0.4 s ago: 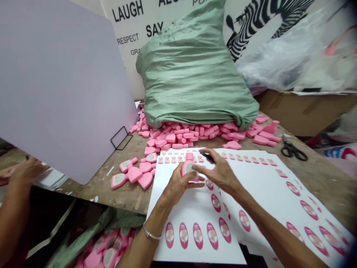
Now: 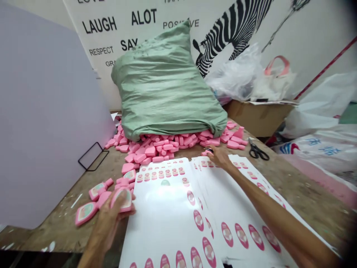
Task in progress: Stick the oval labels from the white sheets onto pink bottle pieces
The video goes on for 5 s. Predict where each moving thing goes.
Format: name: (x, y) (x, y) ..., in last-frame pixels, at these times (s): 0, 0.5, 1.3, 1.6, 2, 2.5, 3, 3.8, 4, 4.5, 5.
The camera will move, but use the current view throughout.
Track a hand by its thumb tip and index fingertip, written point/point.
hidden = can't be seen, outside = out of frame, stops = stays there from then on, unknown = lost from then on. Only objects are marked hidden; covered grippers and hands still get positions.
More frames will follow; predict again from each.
pink bottle piece: (122, 199) (101, 203) stops
pink bottle piece: (208, 153) (192, 159) (155, 192) (155, 192) (153, 193) (153, 195) (152, 194) (155, 208) (123, 199) (92, 195) (92, 195)
pink bottle piece: hidden hidden hidden hidden hidden hidden hidden hidden hidden (156, 178) (152, 210)
black tweezers: (210, 150) (197, 152) (174, 178) (174, 180) (174, 180) (173, 189) (171, 188) (170, 172) (175, 152) (166, 189) (201, 195)
pale green label: (165, 184) (165, 184) (165, 184) (165, 184) (163, 187) (155, 194) (154, 194) (157, 207) (126, 198) hidden hidden
left hand: (129, 193)/(131, 192) (141, 186)/(134, 173) (157, 183)/(159, 185) (157, 183)/(159, 185) (154, 182)/(158, 185) (140, 182)/(160, 182) (142, 182)/(160, 183) (161, 211)/(164, 199) (132, 199)/(130, 191) (144, 183)/(150, 183) (158, 203)/(157, 204)
right hand: (204, 154)/(202, 149) (188, 157)/(193, 155) (171, 179)/(172, 181) (170, 180)/(172, 182) (168, 181)/(172, 181) (161, 190)/(160, 187) (161, 190)/(158, 186) (162, 183)/(164, 166) (171, 157)/(171, 149) (165, 183)/(160, 174) (195, 196)/(201, 195)

